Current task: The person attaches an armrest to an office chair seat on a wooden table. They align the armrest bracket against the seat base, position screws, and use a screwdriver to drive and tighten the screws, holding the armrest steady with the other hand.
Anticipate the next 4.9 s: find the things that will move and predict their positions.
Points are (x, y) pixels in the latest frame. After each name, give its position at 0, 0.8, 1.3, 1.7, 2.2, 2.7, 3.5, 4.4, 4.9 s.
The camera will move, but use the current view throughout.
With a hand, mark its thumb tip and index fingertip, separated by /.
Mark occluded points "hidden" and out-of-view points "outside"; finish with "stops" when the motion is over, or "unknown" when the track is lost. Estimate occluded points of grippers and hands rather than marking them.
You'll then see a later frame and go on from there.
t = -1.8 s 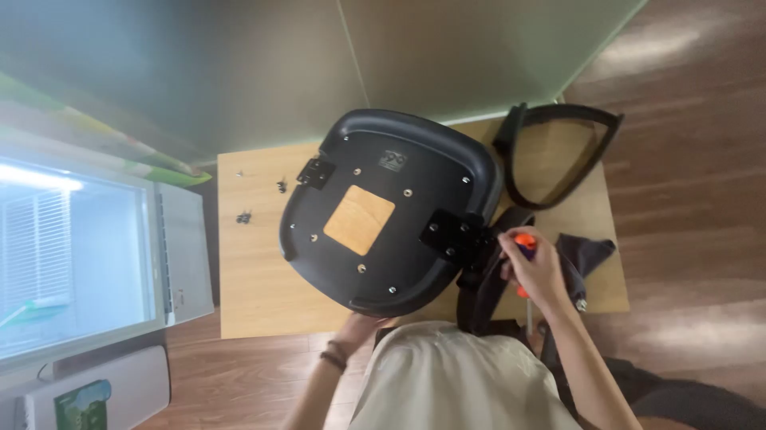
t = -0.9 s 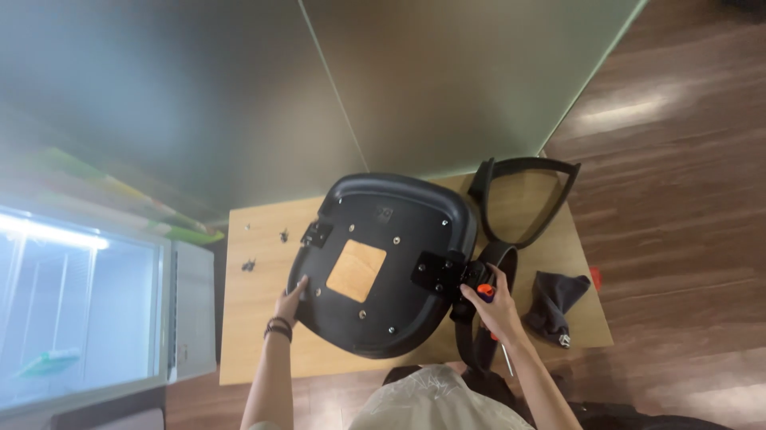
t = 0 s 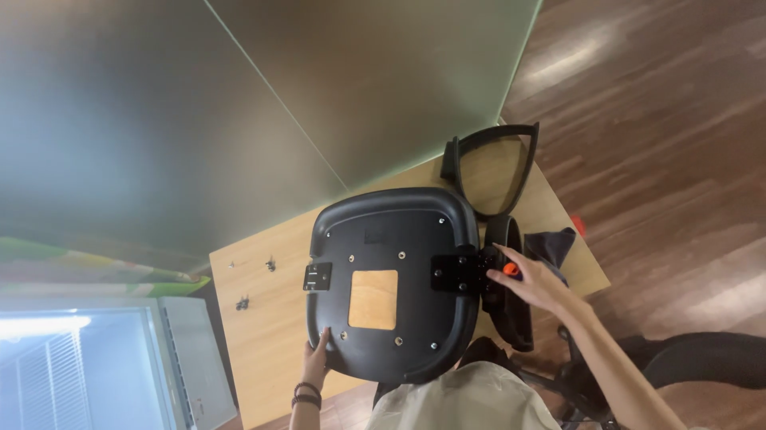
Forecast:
black office chair seat: (390, 284) (389, 298) (389, 287) (390, 297) (398, 303) (400, 292) stops
black loop armrest: (491, 167) (486, 177) (484, 170) (451, 152) (266, 252) (233, 347) (225, 356) (249, 345) (257, 362)
orange and blue screwdriver: (512, 272) (470, 190) (464, 194) (480, 169) (336, 249) (314, 345) (304, 363) (462, 217) (449, 269)
left hand: (327, 328)/(324, 333) (331, 347)/(318, 332) (329, 345)/(315, 333) (332, 348)/(315, 332) (336, 344)/(336, 331) (324, 338)/(332, 327) (241, 332)/(266, 326) (232, 325)/(278, 327) (234, 328)/(275, 323)
right hand: (489, 274)/(500, 246) (457, 203)/(476, 197) (459, 205)/(469, 195) (450, 163)/(466, 162) (303, 241)/(315, 234) (279, 344)/(280, 327) (287, 384)/(296, 364) (439, 200)/(449, 205) (428, 255)/(435, 246)

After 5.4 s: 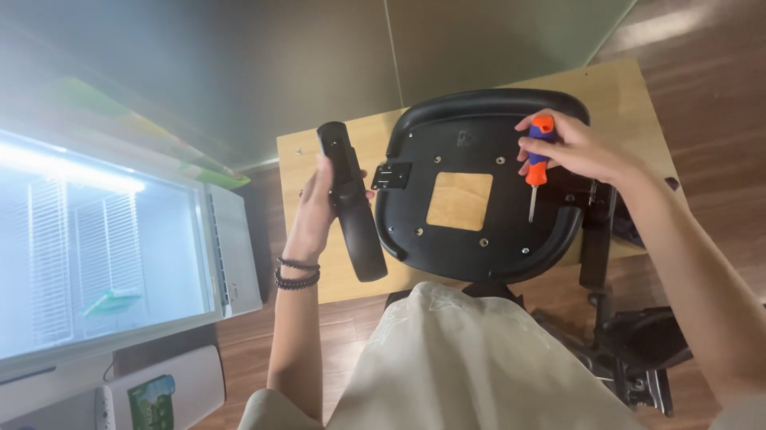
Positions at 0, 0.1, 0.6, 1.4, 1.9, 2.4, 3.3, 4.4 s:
black office chair seat: (481, 186) (481, 186) (481, 186) (481, 186) (481, 186) (481, 186) (481, 186) (461, 147)
black loop armrest: (351, 201) (342, 204) (325, 213) (327, 172) (332, 183) (321, 202) (295, 226) (310, 213)
orange and blue screwdriver: (537, 161) (537, 162) (374, 178) (335, 186) (398, 97) (408, 113) (354, 176) (329, 174)
left hand: (321, 160)/(353, 164) (349, 176)/(349, 177) (331, 239)/(352, 219) (299, 173)/(332, 177) (291, 170)/(327, 178) (282, 182)/(315, 192) (260, 224)/(294, 228) (296, 212)/(321, 219)
right hand: (524, 142)/(520, 132) (517, 143)/(515, 133) (366, 210)/(360, 195) (318, 244)/(327, 232) (392, 146)/(403, 138) (404, 148)/(411, 143) (353, 179)/(364, 168) (382, 156)/(387, 145)

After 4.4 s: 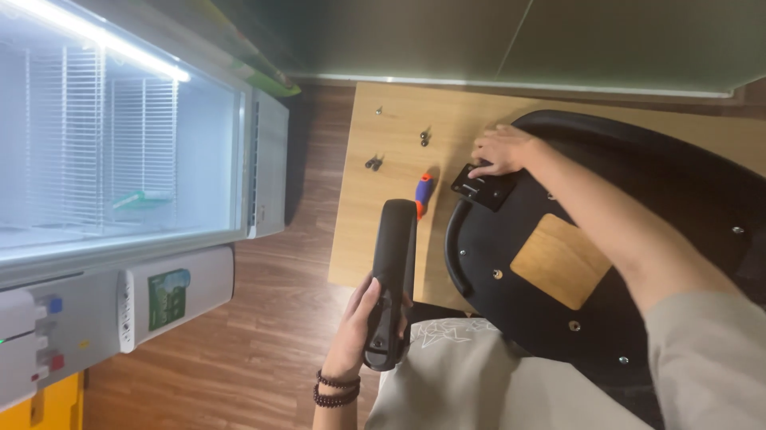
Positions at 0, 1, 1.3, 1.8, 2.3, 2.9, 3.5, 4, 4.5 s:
black office chair seat: (598, 248) (592, 255) (608, 286) (644, 354) (632, 370) (616, 361) (610, 362) (605, 363) (608, 370)
black loop armrest: (391, 282) (386, 273) (384, 264) (411, 243) (445, 233) (446, 259) (451, 264) (450, 247) (423, 239)
left hand: (377, 280)/(401, 290) (370, 268)/(393, 275) (360, 253)/(394, 263) (388, 218)/(428, 232) (385, 187)/(465, 196) (376, 188)/(458, 216) (383, 190)/(448, 235) (388, 203)/(479, 214) (394, 215)/(457, 200)
right hand: (471, 179)/(479, 161) (502, 174)/(502, 146) (512, 183)/(504, 145) (543, 203)/(526, 154) (553, 211)/(532, 158) (558, 201)/(539, 146) (562, 198)/(541, 140) (565, 200)/(538, 144) (566, 209)/(541, 152)

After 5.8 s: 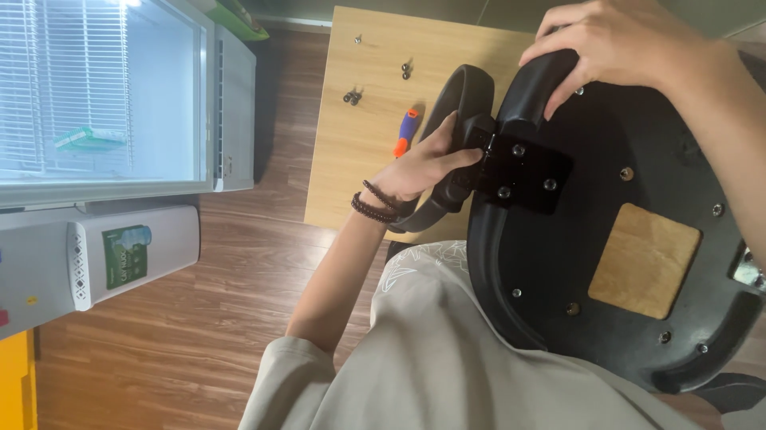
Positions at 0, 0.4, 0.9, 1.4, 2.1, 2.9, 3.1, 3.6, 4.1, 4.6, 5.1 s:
black loop armrest: (448, 149) (452, 153) (448, 158) (439, 154) (434, 159) (443, 166) (444, 167) (443, 169) stops
small black screw: (406, 67) (406, 67) (406, 67) (406, 67) hidden hidden (479, 148) (475, 159) stops
left hand: (477, 156)/(474, 115) (476, 171)/(458, 124) (478, 170)/(459, 123) (476, 172)/(446, 130) (470, 171)/(437, 136) (473, 176)/(457, 127) (473, 178)/(458, 130) (473, 179)/(458, 127) (473, 183)/(469, 140) (473, 182)/(458, 137) (472, 181)/(453, 136)
right hand: (550, 112)/(534, 59) (548, 120)/(527, 70) (540, 129)/(516, 72) (408, 63)/(407, 44) (410, 59)/(409, 61) (486, 126)/(485, 110) (479, 158)/(484, 144) (483, 165)/(481, 153) (475, 169)/(488, 155) (482, 171)/(483, 150) (480, 171)/(482, 155)

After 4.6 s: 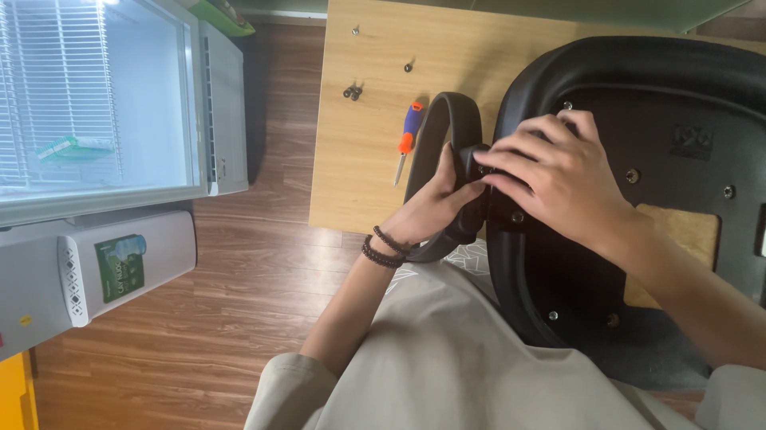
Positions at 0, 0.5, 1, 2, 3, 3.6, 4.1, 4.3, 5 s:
right hand: (489, 179)/(489, 157) (487, 177)/(488, 161) (486, 175)/(493, 151) (483, 177)/(488, 158) (490, 183)/(509, 169) (509, 168)/(512, 163) (519, 162)/(518, 158) (518, 168)/(505, 158) (515, 167)/(499, 156)

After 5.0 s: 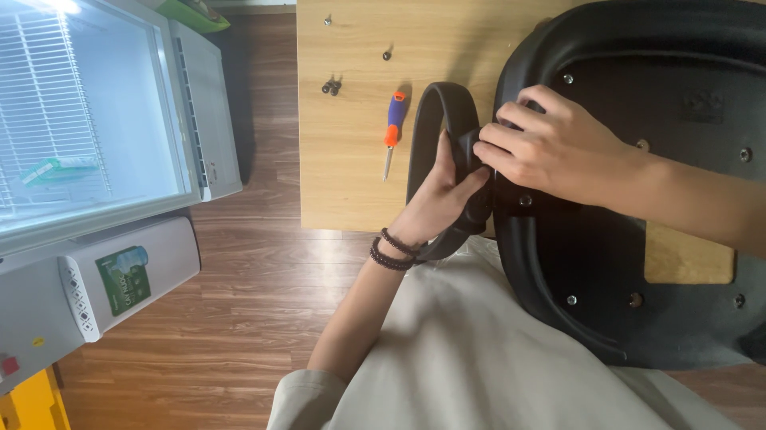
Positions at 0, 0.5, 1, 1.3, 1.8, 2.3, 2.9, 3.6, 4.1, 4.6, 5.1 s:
black loop armrest: (446, 170) (444, 168) (443, 168) (443, 166) (444, 166) (442, 165) (429, 161) (449, 174) (455, 162) (452, 169) (451, 170)
small black screw: (387, 55) (387, 55) (387, 55) (387, 55) (387, 55) (387, 55) hidden hidden (494, 179) (481, 191) (480, 195)
left hand: (485, 174)/(458, 123) (479, 170)/(455, 121) (480, 170)/(457, 115) (479, 169)/(462, 120) (478, 167)/(456, 114) (478, 167)/(455, 113) (479, 159)/(442, 109) (484, 165)/(459, 115) (484, 161)/(460, 116) (485, 163)/(468, 116) (483, 164)/(470, 117)
right hand: (507, 150)/(489, 140) (502, 156)/(481, 134) (487, 153)/(489, 138) (494, 159)/(483, 134) (494, 148)/(492, 132) (441, 69)/(440, 42) (377, 47)/(375, 46) (380, 88)/(370, 80) (495, 191)/(504, 181) (485, 200)/(495, 198) (487, 206)/(491, 200)

